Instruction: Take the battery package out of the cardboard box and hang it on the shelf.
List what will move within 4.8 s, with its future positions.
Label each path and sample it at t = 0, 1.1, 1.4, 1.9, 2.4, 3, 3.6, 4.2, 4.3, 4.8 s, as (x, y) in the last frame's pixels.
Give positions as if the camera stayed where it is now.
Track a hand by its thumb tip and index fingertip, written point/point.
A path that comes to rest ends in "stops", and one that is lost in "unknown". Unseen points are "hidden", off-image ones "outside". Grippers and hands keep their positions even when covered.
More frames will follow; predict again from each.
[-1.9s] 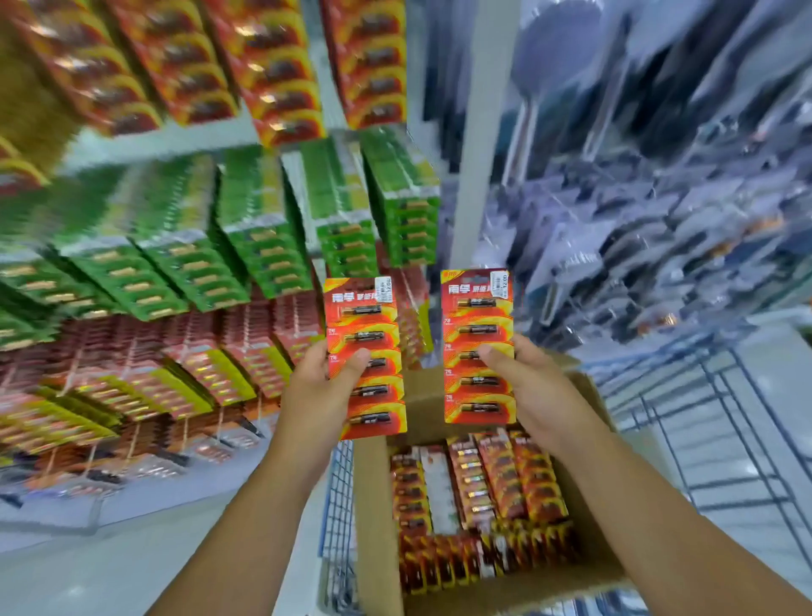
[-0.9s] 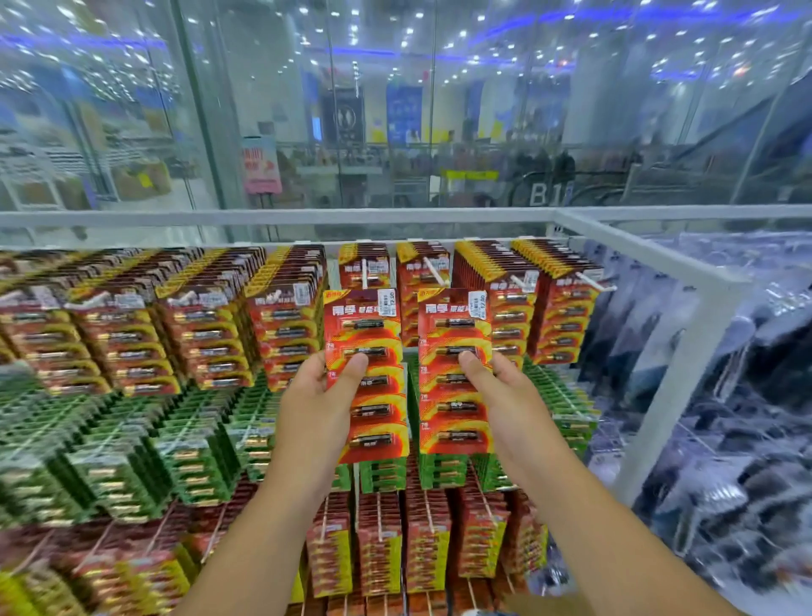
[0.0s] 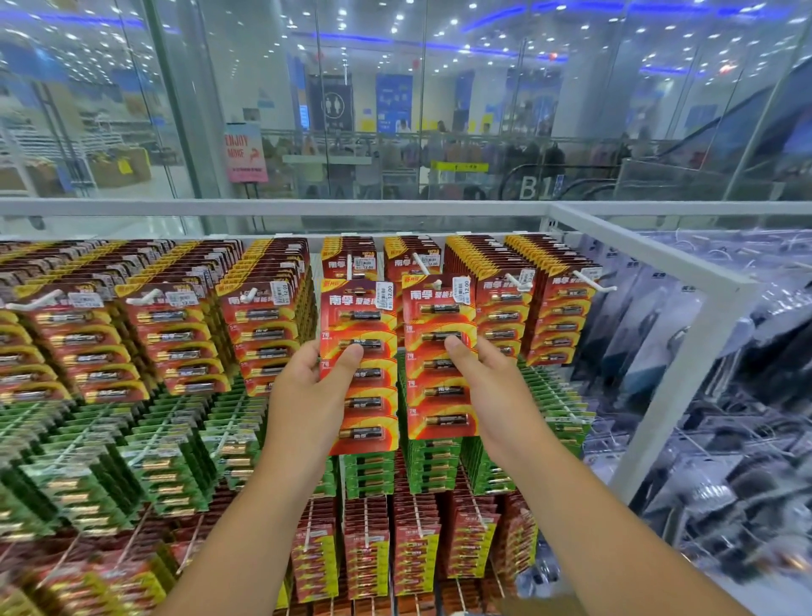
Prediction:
red battery pack: (359, 367) (349, 317) (351, 303) (351, 290) stops
red battery pack: (441, 357) (421, 317) (412, 302) (412, 288) stops
left hand: (351, 337)/(355, 334) (347, 300)/(348, 303) (345, 297)/(336, 298) (367, 356)/(336, 341) (460, 451)/(438, 428) outside outside outside outside outside
right hand: (447, 316)/(441, 318) (421, 299)/(422, 311) (417, 291)/(414, 298) (411, 339)/(433, 330) (551, 485)/(560, 470) outside outside outside outside outside

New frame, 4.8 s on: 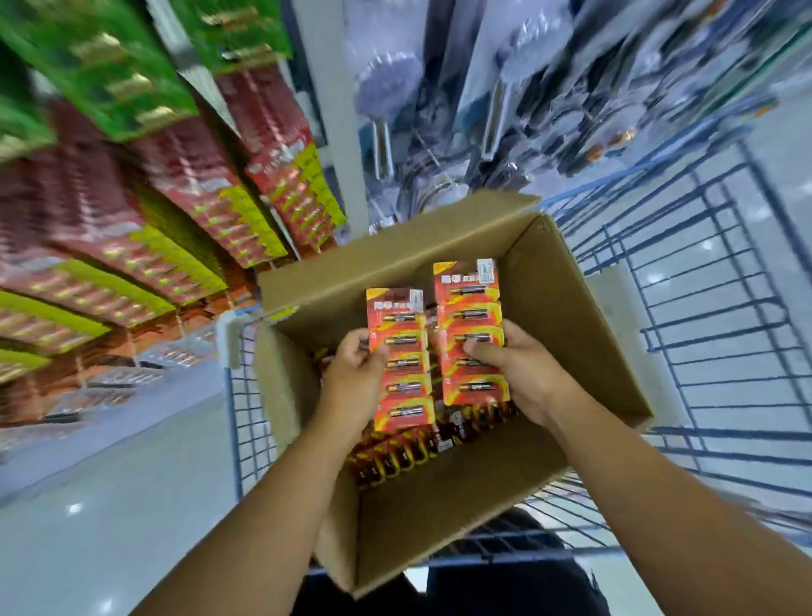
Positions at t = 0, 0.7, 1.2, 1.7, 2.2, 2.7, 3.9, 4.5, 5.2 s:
red battery pack: (400, 359) outside hidden hidden hidden hidden hidden hidden hidden
red battery pack: (471, 333) outside hidden hidden hidden hidden hidden hidden hidden

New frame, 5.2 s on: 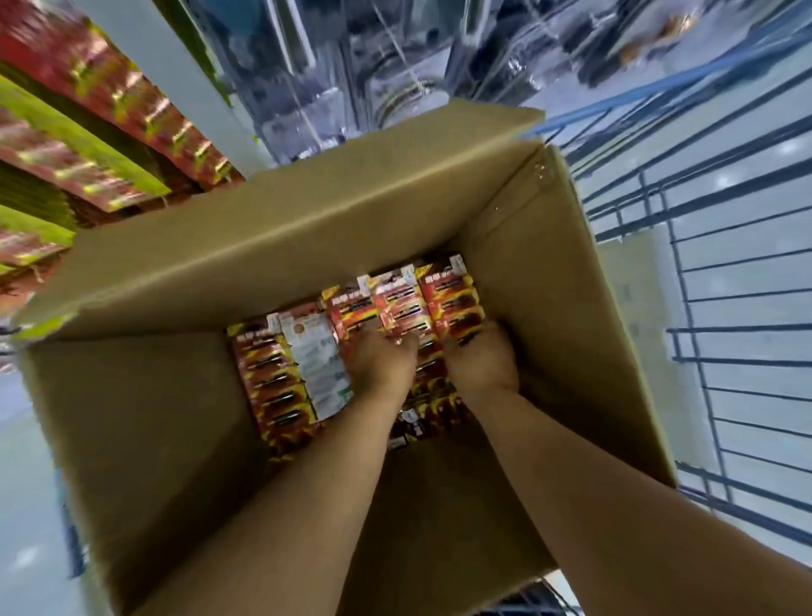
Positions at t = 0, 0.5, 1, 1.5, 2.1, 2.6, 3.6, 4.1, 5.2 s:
red battery pack: (403, 314) (404, 314) (380, 345) (266, 429) hidden hidden hidden hidden hidden
red battery pack: (452, 302) (450, 304) (435, 329) (419, 381) hidden hidden hidden hidden hidden
left hand: (413, 324)/(381, 317) (413, 311)/(391, 319) (374, 330)/(365, 318) (230, 387)/(222, 368) unknown
right hand: (444, 332)/(469, 327) (433, 329)/(477, 324) (411, 329)/(452, 317) (384, 412)/(411, 361) unknown

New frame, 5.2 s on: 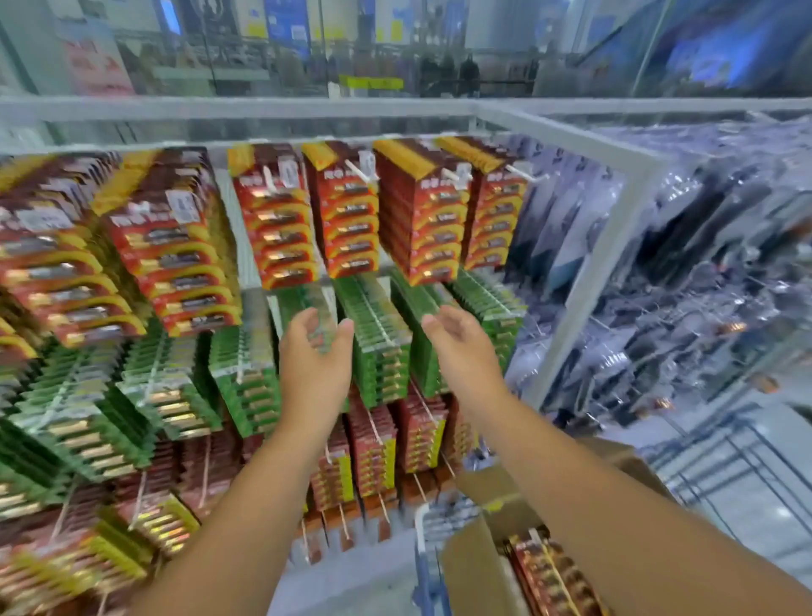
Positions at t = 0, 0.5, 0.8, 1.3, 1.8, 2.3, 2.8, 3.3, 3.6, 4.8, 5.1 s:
red battery pack: hidden (484, 601) (484, 601) (484, 601) (479, 599) (494, 593) (548, 570) (546, 517) (550, 544) hidden hidden
red battery pack: hidden (545, 584) (545, 584) (545, 584) (538, 579) (543, 583) (603, 558) (658, 522) (701, 500) outside outside
left hand: (343, 313)/(309, 301) (534, 456)/(498, 441) (569, 534)/(536, 526) (522, 601)/(498, 598) outside/(463, 615) (505, 603)/(488, 602) (545, 564)/(535, 555) (545, 511)/(532, 495) (554, 542)/(532, 513) unknown
right hand: (426, 312)/(439, 302) (612, 468)/(610, 462) (633, 540)/(631, 542) (562, 573)/(567, 569) (531, 592)/(553, 568) (539, 578)/(538, 573) (597, 554)/(592, 544) (655, 522)/(644, 506) (696, 501)/(683, 473) outside outside

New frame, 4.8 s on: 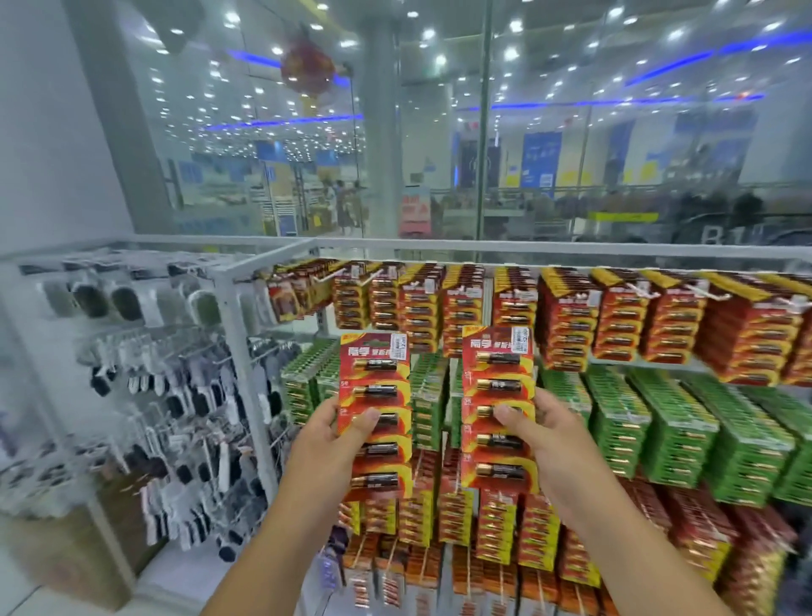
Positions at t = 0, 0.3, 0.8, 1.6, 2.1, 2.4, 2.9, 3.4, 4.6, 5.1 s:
red battery pack: (376, 415) (346, 381) (309, 334) (312, 316) (319, 313) (332, 306) (341, 298) (343, 294) hidden hidden
red battery pack: (497, 408) (453, 374) (376, 336) (357, 321) (360, 324) (365, 310) (379, 302) (381, 299) hidden hidden
left hand: (371, 407)/(371, 397) (344, 372)/(345, 366) (305, 320)/(306, 319) (312, 308)/(312, 303) (319, 299)/(321, 300) (329, 297)/(329, 299) (340, 290)/(332, 293) (339, 305)/(328, 305) (720, 553)/(706, 526) outside
right hand: (496, 404)/(494, 389) (449, 369)/(448, 357) (375, 333)/(378, 325) (356, 319)/(361, 312) (357, 314)/(365, 314) (365, 301)/(368, 304) (380, 292)/(385, 297) (372, 301)/(399, 302) outside outside

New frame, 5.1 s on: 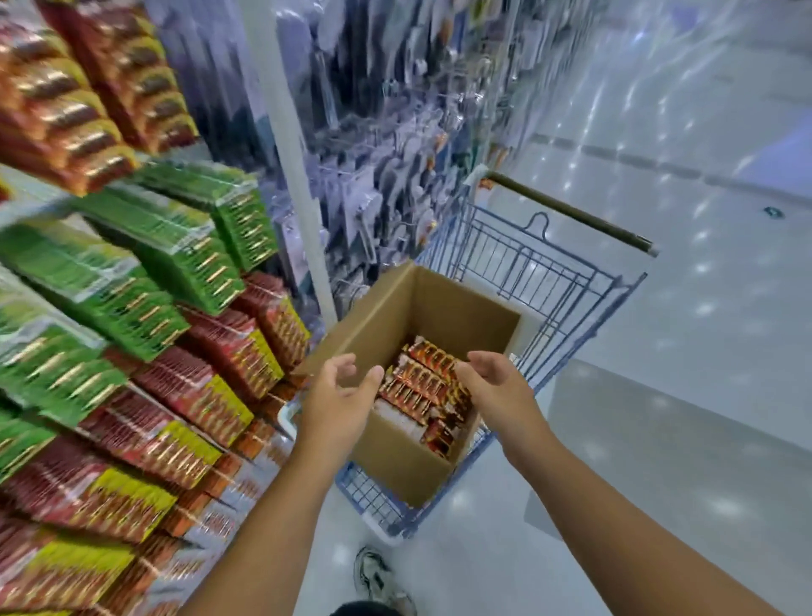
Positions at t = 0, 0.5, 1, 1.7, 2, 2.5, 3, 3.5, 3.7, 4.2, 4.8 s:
red battery pack: hidden hidden (369, 404) (367, 440) (371, 439) (374, 432) (375, 423) (384, 364) (366, 346) (284, 363) hidden
red battery pack: (406, 396) (406, 396) (406, 396) (399, 397) (396, 405) (395, 406) (400, 384) (420, 333) (417, 305) (378, 256) outside
left hand: (376, 364)/(359, 354) (386, 349)/(371, 353) (395, 390)/(381, 401) (389, 433)/(363, 451) (390, 437)/(362, 455) (384, 429)/(360, 439) (378, 416)/(375, 422) (375, 352)/(366, 353) (348, 337)/(352, 334) (259, 354)/(243, 347) unknown
right hand: (457, 358)/(464, 352) (430, 339)/(437, 338) (418, 372)/(418, 371) (404, 404)/(406, 390) (396, 409)/(401, 385) (393, 413)/(395, 396) (398, 385)/(395, 384) (413, 326)/(404, 330) (408, 291)/(399, 300) (356, 235)/(342, 248) outside

